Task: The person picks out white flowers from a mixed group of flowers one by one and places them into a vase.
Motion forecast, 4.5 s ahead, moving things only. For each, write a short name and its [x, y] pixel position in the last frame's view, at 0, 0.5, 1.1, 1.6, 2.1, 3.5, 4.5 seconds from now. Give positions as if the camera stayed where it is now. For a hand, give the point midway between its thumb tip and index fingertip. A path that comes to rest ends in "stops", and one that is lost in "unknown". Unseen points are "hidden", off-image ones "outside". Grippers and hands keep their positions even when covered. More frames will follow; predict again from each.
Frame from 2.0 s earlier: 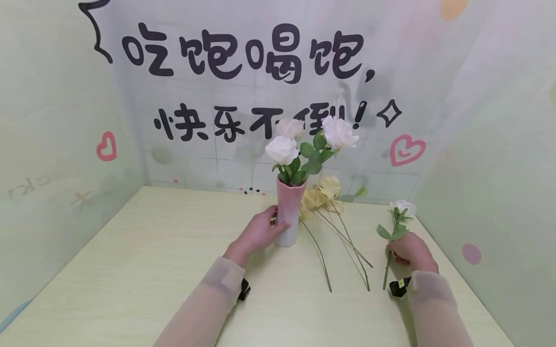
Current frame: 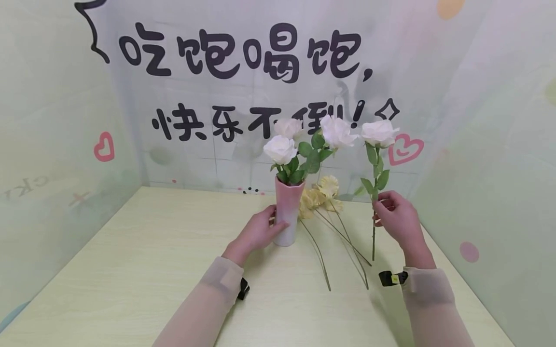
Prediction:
white rose with leafy stem: [377, 172] [381, 167] [384, 166] [394, 166] [415, 146] [311, 157] [302, 163]
right hand: [365, 200] [362, 196] [364, 192] [366, 189] [370, 170] [298, 177] [296, 173]

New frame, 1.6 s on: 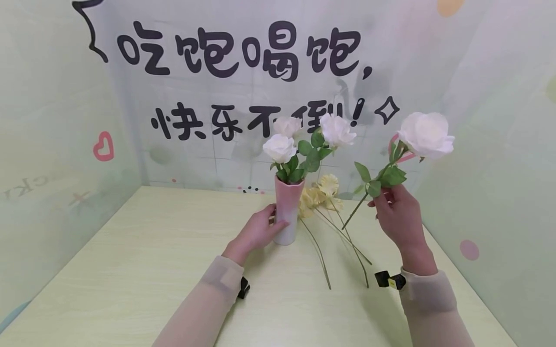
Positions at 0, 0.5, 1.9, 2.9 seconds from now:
white rose with leafy stem: [394, 164] [415, 144] [312, 155] [301, 162]
right hand: [366, 188] [369, 169] [297, 176] [296, 172]

